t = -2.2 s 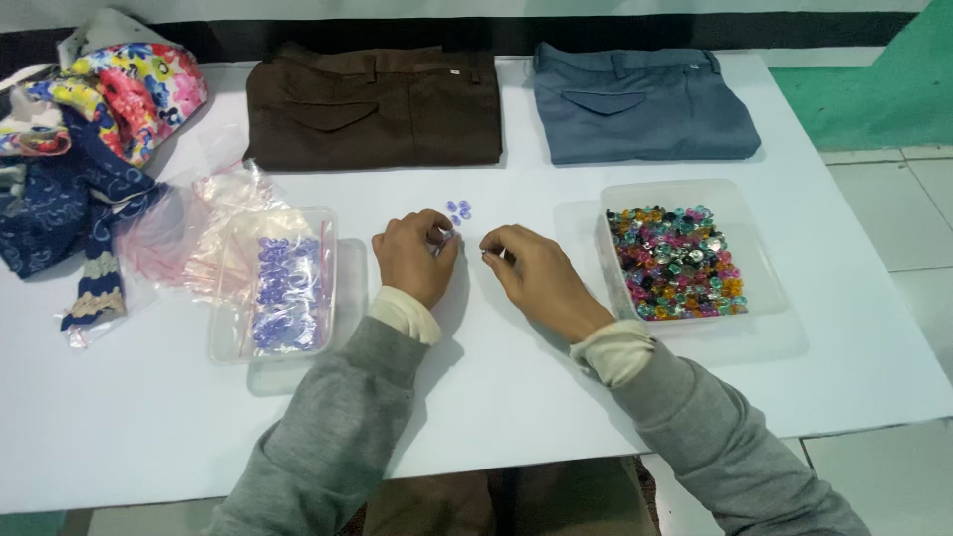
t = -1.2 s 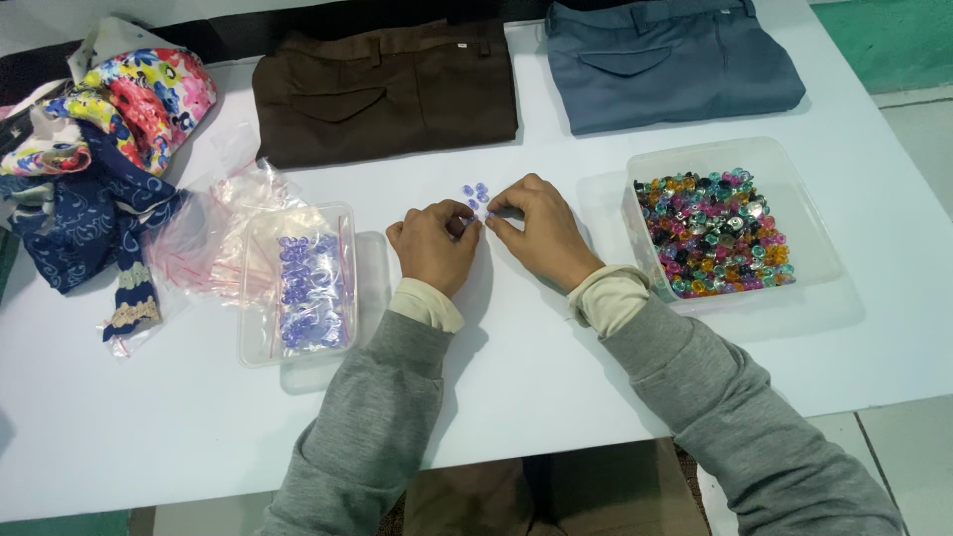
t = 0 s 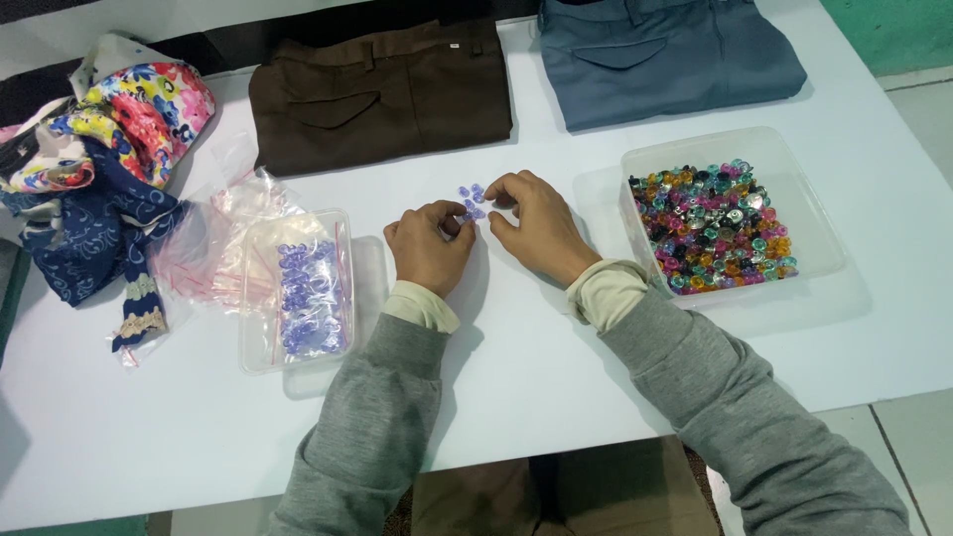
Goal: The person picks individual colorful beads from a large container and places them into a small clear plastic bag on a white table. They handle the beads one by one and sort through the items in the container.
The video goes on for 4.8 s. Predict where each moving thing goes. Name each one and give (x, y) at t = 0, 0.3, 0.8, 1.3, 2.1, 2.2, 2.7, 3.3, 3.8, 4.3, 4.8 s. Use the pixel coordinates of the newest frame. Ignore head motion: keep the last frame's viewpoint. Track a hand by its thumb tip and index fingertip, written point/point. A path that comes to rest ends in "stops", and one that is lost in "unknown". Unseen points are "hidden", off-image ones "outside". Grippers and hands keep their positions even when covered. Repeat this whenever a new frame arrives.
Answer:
left hand: (471, 225)/(465, 217) (472, 224)/(466, 215) (477, 212)/(470, 210) (516, 219)/(511, 241) (683, 218)/(694, 202) (690, 222)/(698, 196) (658, 204)/(661, 207) (653, 195)/(664, 196) (662, 229)/(665, 231) (654, 188)/(665, 186) (630, 207)/(643, 190)
right hand: (494, 217)/(488, 201) (499, 218)/(488, 206) (504, 223)/(492, 197) (589, 196)/(611, 226) (773, 179)/(778, 204) (798, 157)/(778, 187) (738, 203)/(709, 212) (736, 194)/(702, 194) (729, 166)/(716, 183) (738, 171)/(726, 185) (694, 210)/(695, 208)

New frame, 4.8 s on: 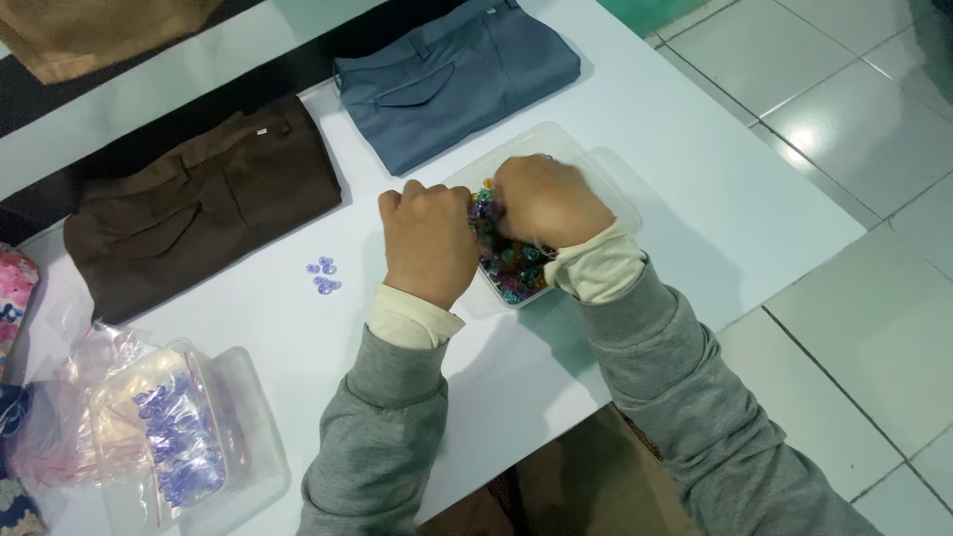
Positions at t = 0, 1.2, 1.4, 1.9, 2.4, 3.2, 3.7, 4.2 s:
left hand: (456, 235)/(461, 216) (472, 213)/(473, 205) (496, 193)/(509, 184) (501, 218)/(505, 223) (488, 202)/(504, 187) (483, 215)/(485, 206) (478, 198)/(481, 196) (482, 219)/(484, 209)
right hand: (509, 219)/(513, 215) (528, 181)/(525, 193) (545, 170)/(540, 185) (551, 156)/(545, 160) (540, 168)/(529, 175) (549, 170)/(548, 183) (536, 152)/(521, 157) (513, 188)/(493, 183)

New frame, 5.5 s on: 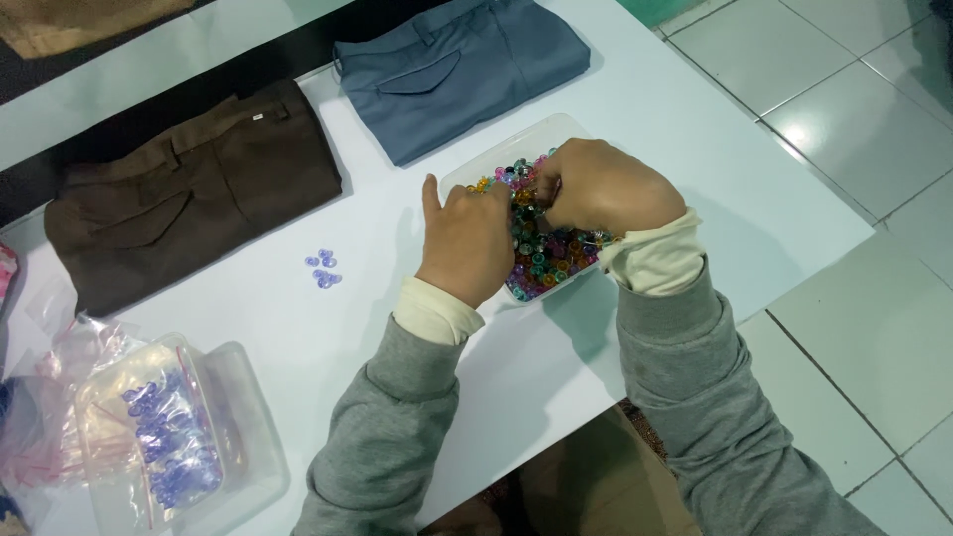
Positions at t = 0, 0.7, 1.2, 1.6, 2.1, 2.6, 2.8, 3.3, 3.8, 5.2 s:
translucent purple bead: hidden hidden (374, 267) (336, 297) (335, 294) (328, 295) (332, 295) (325, 296) (336, 296) (336, 296)
translucent purple bead: hidden (507, 132) (360, 246) (341, 297) (339, 289) (341, 287) (333, 290) stops
left hand: (494, 228)/(498, 213) (465, 187)/(463, 167) (368, 282)/(361, 274) (329, 312)/(326, 306) (328, 311)/(325, 301) (327, 313)/(319, 301) (327, 310)/(320, 302) (321, 312)/(312, 300) (320, 316)/(317, 297) (313, 309)/(309, 301)
right hand: (554, 211)/(544, 211) (507, 143)/(493, 128) (338, 266)/(315, 255) (342, 308)/(328, 307) (331, 299)/(321, 293) (339, 293)/(332, 290) (334, 299)/(325, 293) (342, 298)/(330, 284) (356, 299)/(335, 282) (359, 297)/(346, 294)

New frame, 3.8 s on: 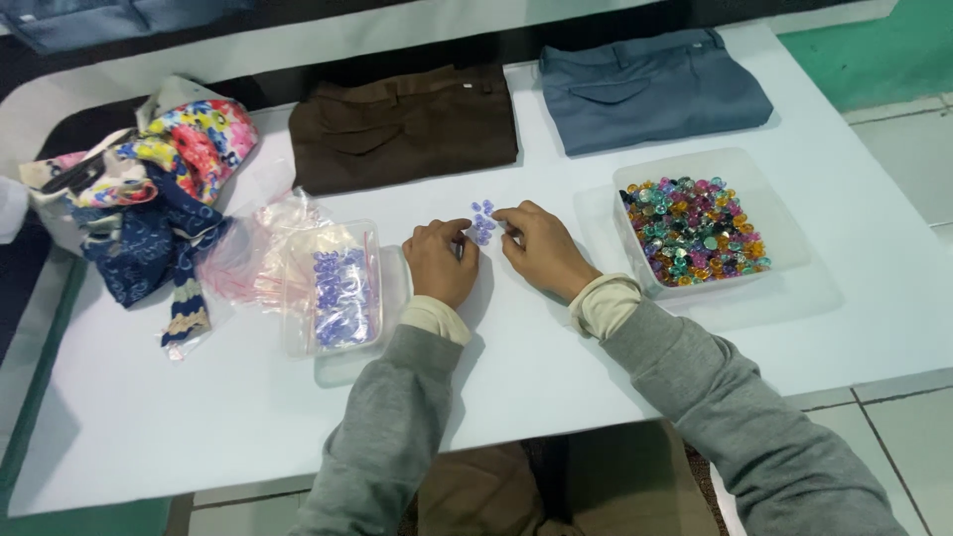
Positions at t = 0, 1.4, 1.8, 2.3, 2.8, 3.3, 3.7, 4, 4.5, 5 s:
small clear plastic zip bag: hidden hidden hidden hidden hidden hidden (224, 257) (216, 256) (273, 184) (429, 134)
left hand: (468, 245)/(470, 230) (459, 240)/(458, 233) (457, 246)/(454, 238) (480, 282)/(471, 253) (205, 267)/(187, 245) (219, 271)/(225, 268) (221, 263)/(214, 258) (210, 263)/(211, 261) (248, 215)/(253, 205) (419, 154)/(424, 157)
right hand: (508, 238)/(496, 219) (507, 239)/(498, 233) (502, 244)/(493, 238) (498, 240)/(491, 229) (245, 252)/(235, 242) (237, 266)/(237, 253) (239, 250)/(240, 248) (223, 249)/(233, 256) (299, 178)/(298, 187) (444, 167)/(443, 134)

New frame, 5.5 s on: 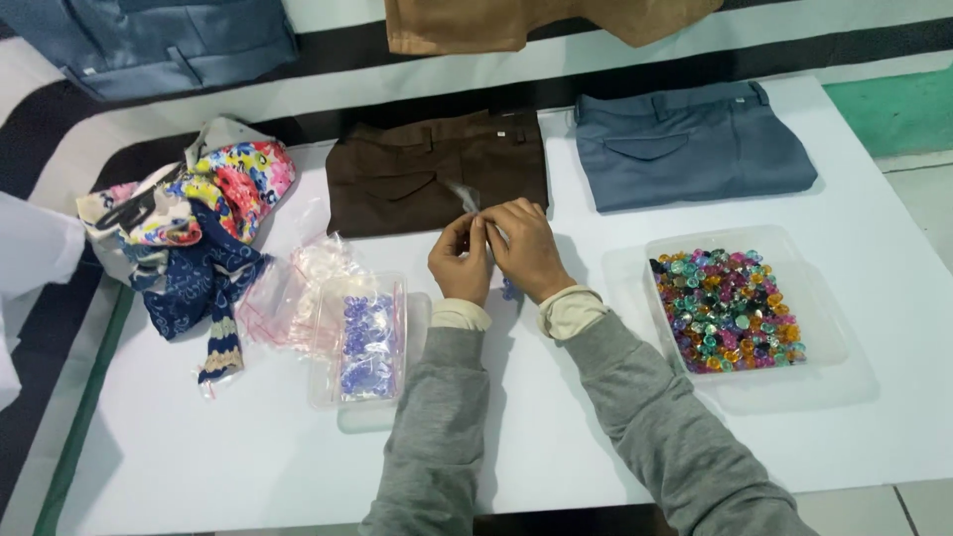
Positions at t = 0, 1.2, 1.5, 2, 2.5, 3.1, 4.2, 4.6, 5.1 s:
small clear plastic zip bag: (465, 198) (455, 223) (467, 210) (449, 222) (466, 227) (494, 232) (487, 244) (463, 237) (468, 238)
left hand: (478, 219)/(475, 214) (477, 226)/(475, 229) (476, 227)/(477, 223) (474, 231)/(480, 234) (481, 244)/(473, 233) (512, 263)/(492, 202) (509, 248)/(488, 226) (491, 237)/(463, 220) (499, 244)/(467, 221)
right hand: (489, 225)/(478, 222) (488, 235)/(479, 229) (490, 236)/(483, 233) (484, 233)/(472, 218) (487, 232)/(483, 226) (502, 232)/(495, 229) (507, 225)/(500, 229) (500, 268)/(515, 252) (517, 245)/(511, 247)

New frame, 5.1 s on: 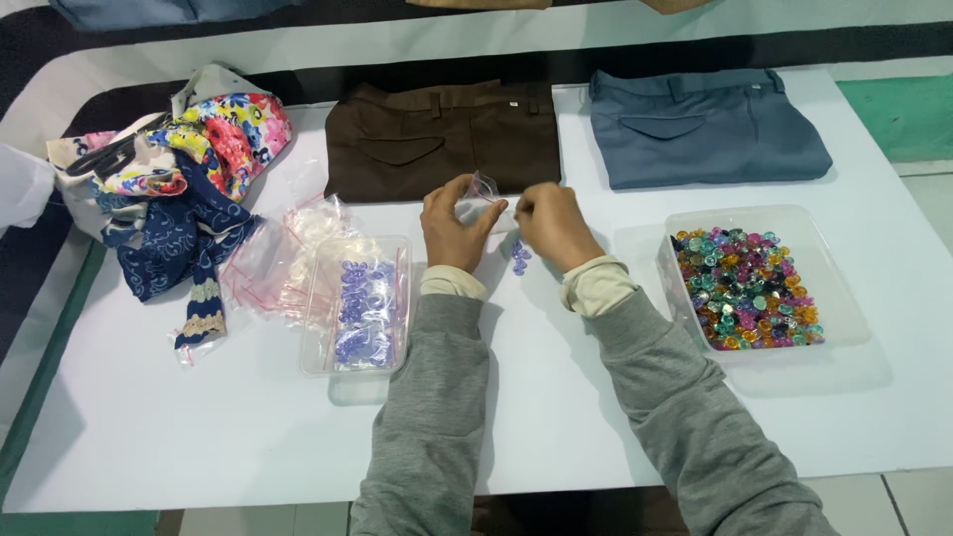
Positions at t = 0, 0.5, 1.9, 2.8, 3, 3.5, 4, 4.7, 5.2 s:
small clear plastic zip bag: (475, 198) (486, 201) (480, 199) (481, 197) (484, 198) (497, 199) (500, 200) (482, 194) (510, 202)
translucent purple bead: (518, 270) (518, 270) (518, 270) (518, 270) (518, 270) (518, 270) (518, 270) (517, 263) (549, 196)
left hand: (507, 205)/(474, 180) (516, 203)/(485, 178) (514, 201)/(481, 177) (512, 199)/(478, 178) (514, 200)/(481, 179) (528, 204)/(498, 175) (531, 203)/(502, 175) (511, 190)/(477, 173) (537, 211)/(511, 178)
right hand: (524, 210)/(518, 211) (510, 165)/(503, 163) (521, 181)/(520, 178) (519, 240)/(526, 244) (513, 244)/(519, 248) (527, 174)/(523, 176) (518, 171)/(512, 166) (527, 268)/(512, 259) (553, 198)/(545, 185)

